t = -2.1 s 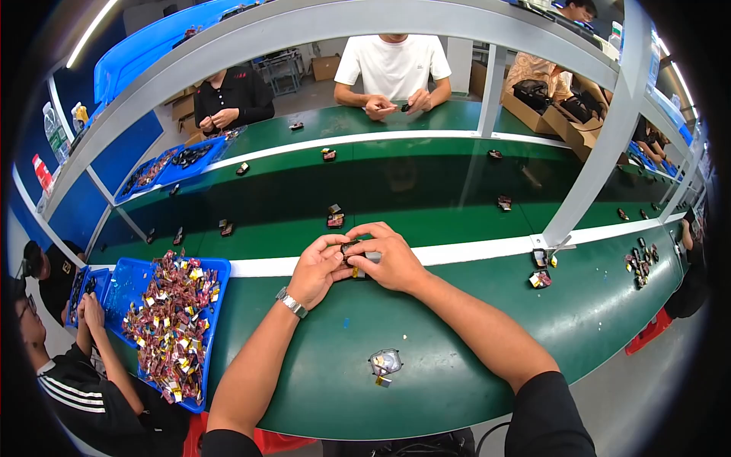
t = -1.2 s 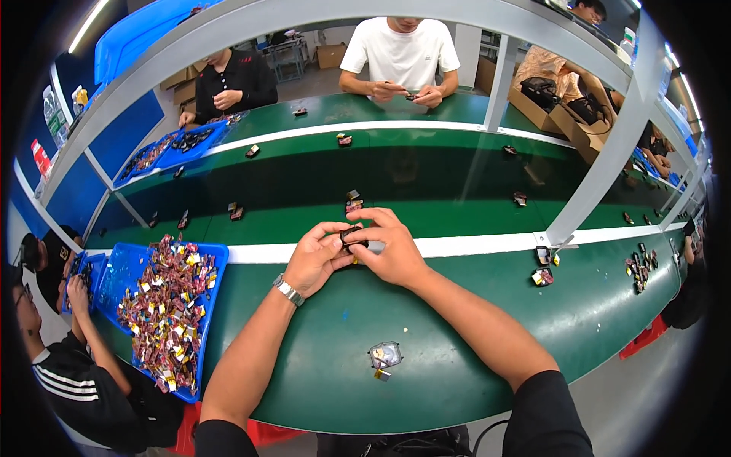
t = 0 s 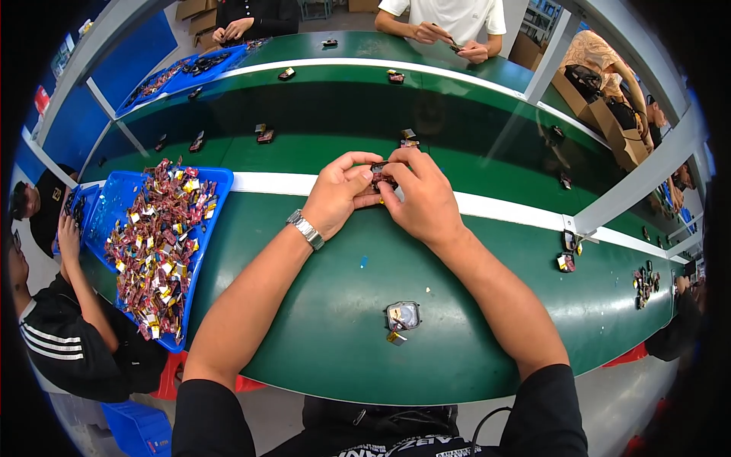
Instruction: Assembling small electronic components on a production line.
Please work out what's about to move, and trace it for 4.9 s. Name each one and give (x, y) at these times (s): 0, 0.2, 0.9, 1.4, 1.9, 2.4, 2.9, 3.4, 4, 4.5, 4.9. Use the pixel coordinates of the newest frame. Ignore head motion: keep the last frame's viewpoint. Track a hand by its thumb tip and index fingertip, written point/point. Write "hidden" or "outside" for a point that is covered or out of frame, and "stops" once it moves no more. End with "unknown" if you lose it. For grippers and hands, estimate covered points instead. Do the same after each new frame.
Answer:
small black watch module with battery: (382, 177) (381, 177) (389, 183) (471, 156) (493, 161) (537, 175) stops
small black watch module with battery: (409, 142) (409, 142) (409, 142) (409, 142) (473, 149) (385, 181) (378, 175) (376, 182) (380, 180) (386, 179) (387, 173)
left hand: (374, 170)/(378, 160) (375, 171)/(379, 162) (376, 174)/(379, 166) (379, 173)/(381, 165) (375, 177)/(379, 172) (362, 164)/(378, 180) (371, 174)/(382, 156) (372, 183)/(382, 158) (370, 178)/(379, 162) (370, 176)/(377, 162) (366, 174)/(372, 158)
right hand: (386, 182)/(390, 175) (388, 180)/(393, 173) (384, 178)/(389, 164) (473, 150)/(480, 147) (434, 157)/(450, 147) (387, 197)/(381, 162) (389, 191)/(385, 177) (388, 182)/(389, 178) (384, 185)/(384, 177) (381, 187)/(378, 179) (380, 186)/(374, 176)

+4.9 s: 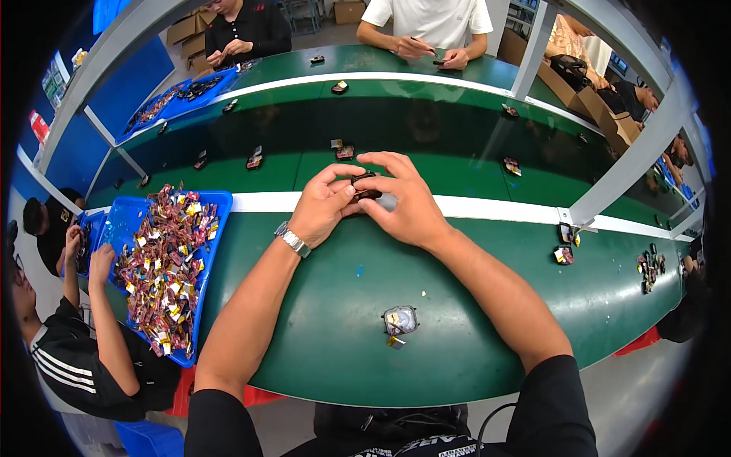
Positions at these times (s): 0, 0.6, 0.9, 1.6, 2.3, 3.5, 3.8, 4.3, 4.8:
small black watch module with battery: (364, 186) (363, 196) (364, 193) (363, 189) (366, 194) (463, 159) stops
small black watch module with battery: (344, 152) (344, 152) (344, 152) (344, 152) (344, 152) (377, 190) (371, 199) (382, 202) (380, 204)
left hand: (356, 187)/(361, 171) (375, 185)/(381, 172) (380, 181)/(388, 168) (360, 182)/(369, 173) (363, 186)/(366, 178) (346, 171)/(360, 175) (365, 197)/(373, 177) (372, 203)/(380, 188) (374, 200)/(380, 188)
right hand: (369, 198)/(363, 188) (388, 193)/(380, 184) (392, 192)/(384, 181) (373, 190)/(375, 181) (370, 188)/(371, 176) (387, 204)/(385, 169) (390, 205)/(382, 186) (383, 205)/(388, 196) (392, 213)/(391, 206)

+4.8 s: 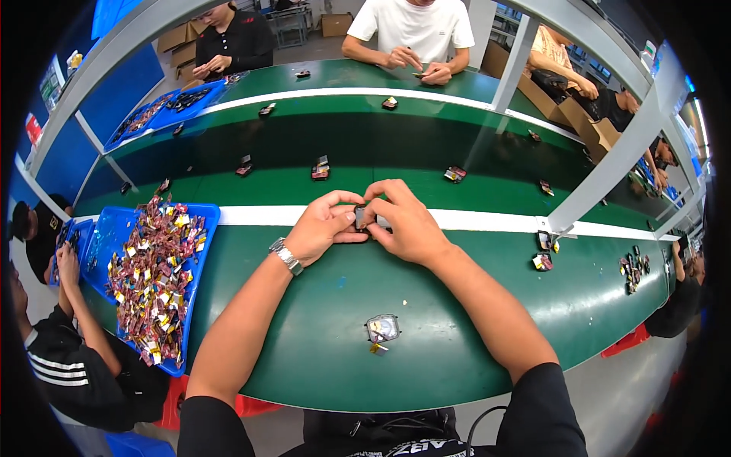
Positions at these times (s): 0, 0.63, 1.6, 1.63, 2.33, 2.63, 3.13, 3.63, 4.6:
right hand: (374, 225)/(373, 219) (374, 227)/(374, 222) (371, 227)/(372, 224) (370, 227)/(371, 223) (362, 224)/(362, 219) (363, 220)/(363, 216) stops

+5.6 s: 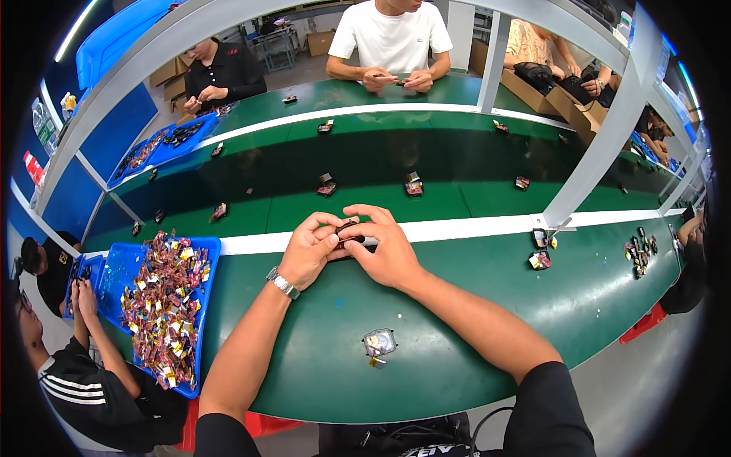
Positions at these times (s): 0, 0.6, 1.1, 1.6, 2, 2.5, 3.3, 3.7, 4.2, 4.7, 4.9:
small black watch module with battery: (346, 233) (325, 239) (321, 246) (323, 245) (330, 243) (336, 238) (436, 198) stops
small black watch module with battery: (413, 186) (413, 186) (413, 186) (413, 186) (413, 186) (413, 186) (457, 174) (467, 172) (334, 244) (342, 234) (341, 237)
right hand: (350, 244)/(345, 236) (355, 240)/(353, 230) (358, 233)/(355, 225) (354, 233)/(353, 226) (354, 238)/(353, 231) (353, 237)/(355, 233) (435, 182)/(443, 171) (455, 177)/(469, 163) (361, 251)/(349, 219) (363, 232)/(360, 221) (358, 237)/(354, 228)

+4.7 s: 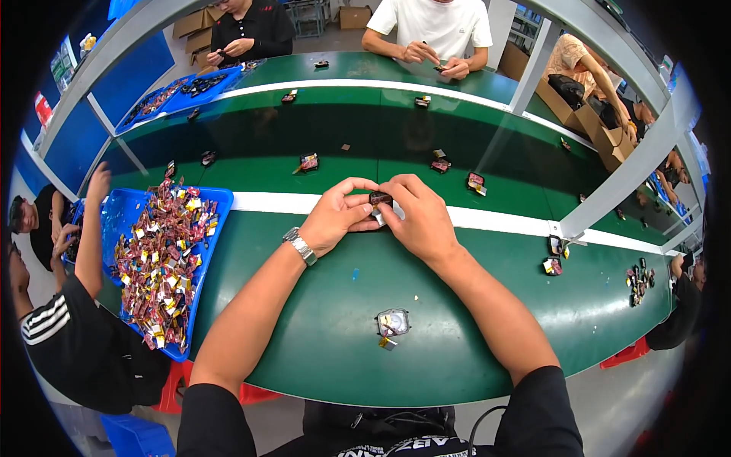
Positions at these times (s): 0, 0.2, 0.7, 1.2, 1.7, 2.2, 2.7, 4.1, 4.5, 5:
small black watch module with battery: (380, 202) (378, 205) (385, 206) (376, 205) (379, 206) (382, 206) (387, 201) (379, 203) (394, 208) (440, 179)
left hand: (372, 207)/(376, 190) (363, 207)/(365, 189) (363, 210)/(366, 193) (368, 212)/(370, 192) (367, 209)/(371, 192) (364, 205)/(368, 191) (362, 204)/(366, 191) (366, 200)/(369, 190) (367, 203)/(368, 198) (362, 195)/(361, 181)
right hand: (386, 206)/(385, 195) (380, 210)/(378, 201) (381, 218)/(381, 211) (380, 211)/(380, 206) (380, 214)/(378, 207) (375, 214)/(372, 207) (376, 213)/(371, 205) (377, 208)/(376, 199) (374, 207)/(381, 193) (426, 168)/(430, 164)

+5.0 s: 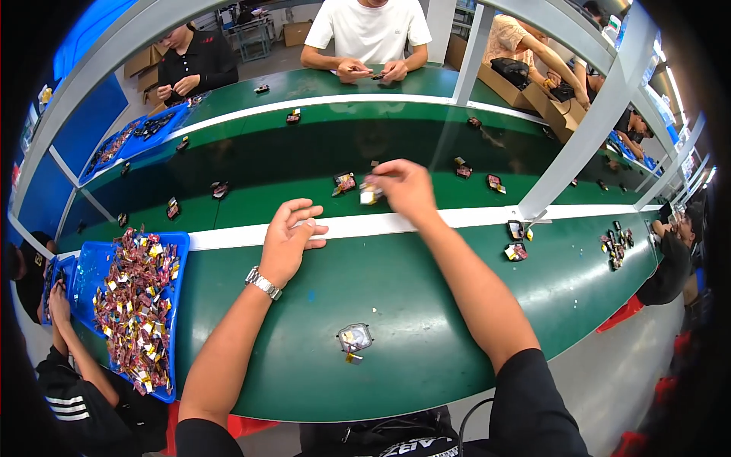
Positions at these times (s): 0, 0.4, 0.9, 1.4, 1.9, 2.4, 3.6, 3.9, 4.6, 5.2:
small black watch module with battery: (371, 191) (461, 181) stops
small black watch module with battery: (464, 170) (463, 165) (353, 197) (318, 237) (324, 240) (328, 242) (327, 237) (328, 241) (317, 238) (318, 239)
left hand: (309, 217)/(308, 203) (314, 225)/(318, 215) (302, 209)/(319, 209) (323, 235)/(329, 216) (325, 245)/(333, 222) (327, 243)/(335, 228) (324, 239)/(335, 224) (323, 238)/(334, 225) (323, 233)/(332, 219) (323, 233)/(333, 218)
right hand: (371, 178)/(375, 172) (455, 166)/(475, 158) (374, 206)/(370, 176) (342, 251)/(332, 237) (339, 241)/(335, 234) (339, 250)/(335, 246) (340, 244)/(334, 239) (337, 246)/(330, 241) (339, 237)/(336, 233) (341, 240)/(337, 235)

